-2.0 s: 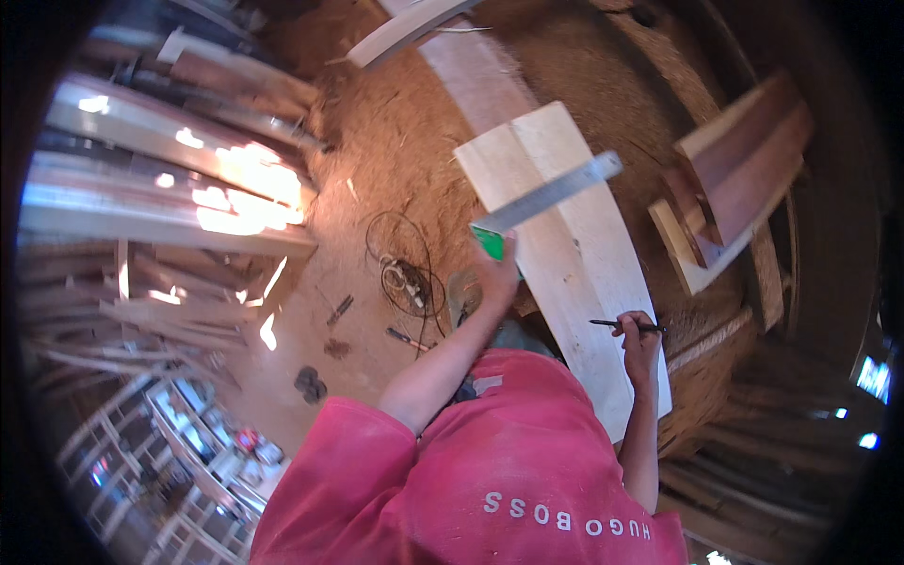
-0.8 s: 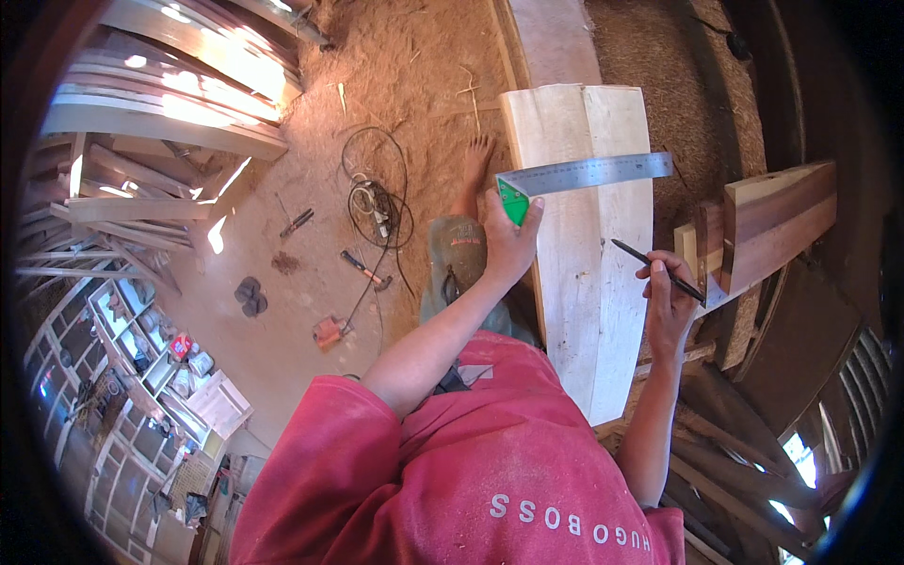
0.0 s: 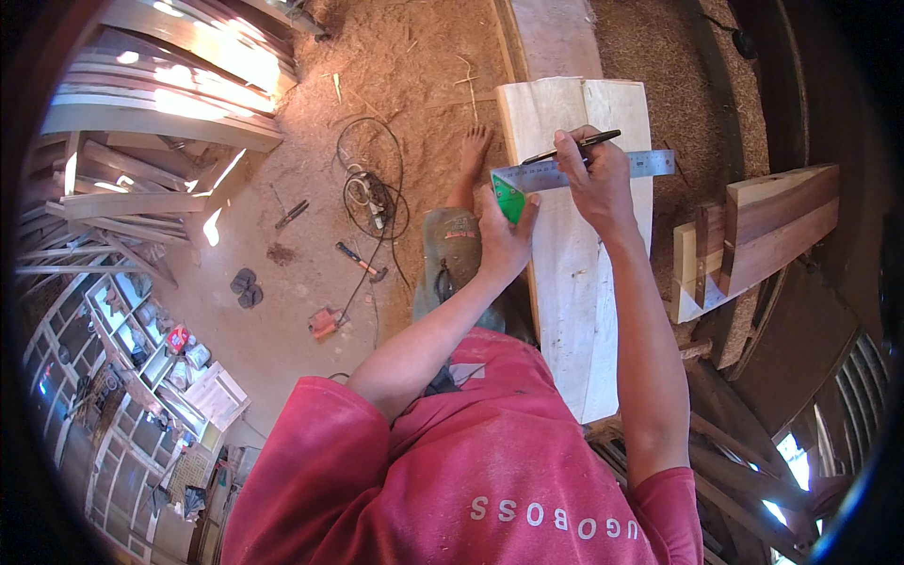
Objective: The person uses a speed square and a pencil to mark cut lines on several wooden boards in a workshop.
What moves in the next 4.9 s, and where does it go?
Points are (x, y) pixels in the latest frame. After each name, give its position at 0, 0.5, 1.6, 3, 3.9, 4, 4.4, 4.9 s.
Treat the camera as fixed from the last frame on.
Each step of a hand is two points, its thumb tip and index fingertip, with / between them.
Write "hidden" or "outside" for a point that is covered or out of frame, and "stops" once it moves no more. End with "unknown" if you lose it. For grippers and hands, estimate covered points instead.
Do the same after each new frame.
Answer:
metal try square with green handle: (557, 172) (561, 172) (563, 173) (566, 148) (561, 150) (556, 150) (557, 150) (568, 149)
black pen: (571, 147) (581, 150) (588, 153) (654, 176) (585, 127) (572, 123) (575, 123) (697, 128)
left hand: (534, 198)/(511, 187) (534, 197)/(506, 188) (532, 199)/(506, 185) (530, 176)/(504, 162) (528, 176)/(505, 162) (529, 176)/(505, 162) (529, 176)/(503, 160) (529, 179)/(506, 167)
right hand: (558, 135)/(561, 151) (571, 139)/(574, 155) (575, 147)/(586, 144) (659, 158)/(643, 174) (572, 112)/(572, 131) (559, 109)/(561, 129) (566, 112)/(569, 127) (691, 115)/(688, 132)

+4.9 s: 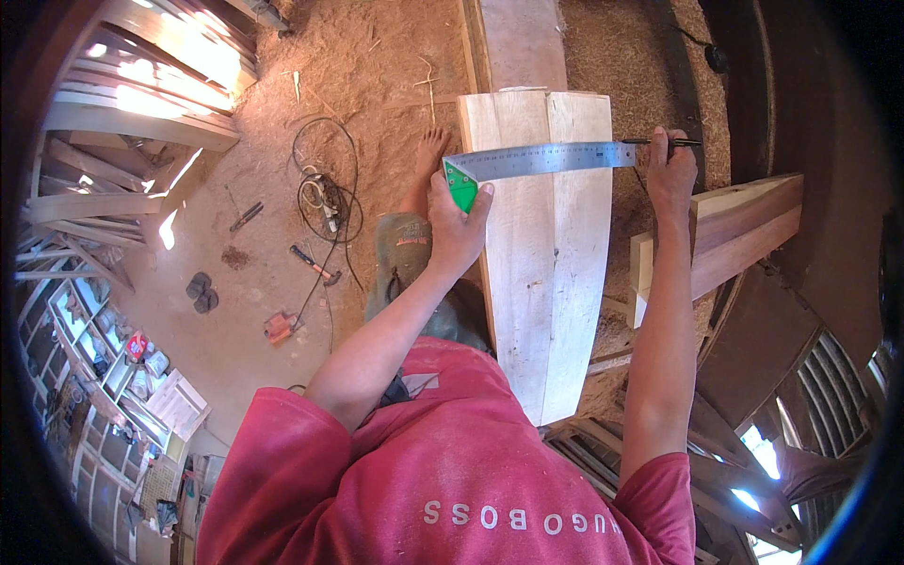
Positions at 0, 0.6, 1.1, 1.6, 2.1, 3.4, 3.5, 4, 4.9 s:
metal try square with green handle: (527, 160) (532, 160) (382, 75) (429, 23) outside (559, 58) (501, 115) (519, 175) (550, 392)
black pen: (661, 141) (390, 167) (581, 416) (508, 414) (527, 465) (577, 384) (561, 366) (548, 378) (529, 445)
wide pale wooden board: (544, 251) (544, 251) (504, 244) (523, 291) (532, 354) (525, 285) (518, 316) stops
left hand: (486, 190)/(462, 176) (490, 188)/(476, 177) (439, 96)/(414, 90) (460, 62)/(436, 31) outside (555, 113)/(563, 65) (513, 144)/(518, 100) (453, 237)/(467, 209) (575, 377)/(592, 368)
right hand: (656, 129)/(651, 145) (392, 165)/(409, 163) (580, 400)/(578, 400) (509, 409)/(504, 408) (536, 458)/(529, 447) (583, 394)/(574, 380) (571, 366)/(565, 357) (552, 374)/(554, 373) (533, 446)/(535, 438)

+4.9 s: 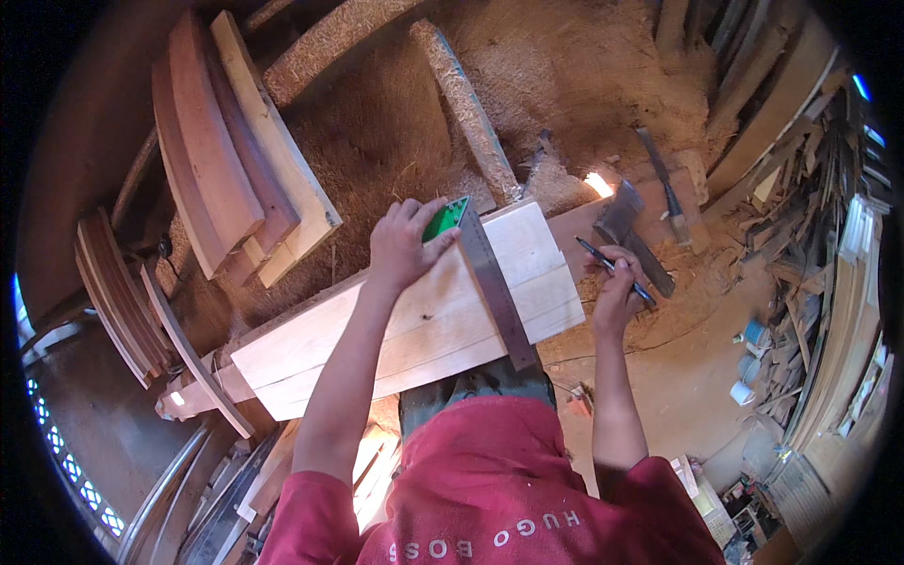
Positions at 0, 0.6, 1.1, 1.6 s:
metal try square with green handle: (487, 275) (503, 253) stops
black pen: (614, 270) (567, 253) (562, 254) (558, 254)
left hand: (458, 239)/(444, 206) (484, 239)/(464, 204) (491, 237)/(469, 204) (491, 235)/(471, 204)
right hand: (620, 260)/(606, 254) (548, 246)/(553, 237) (539, 246)/(547, 238) (536, 246)/(544, 238)

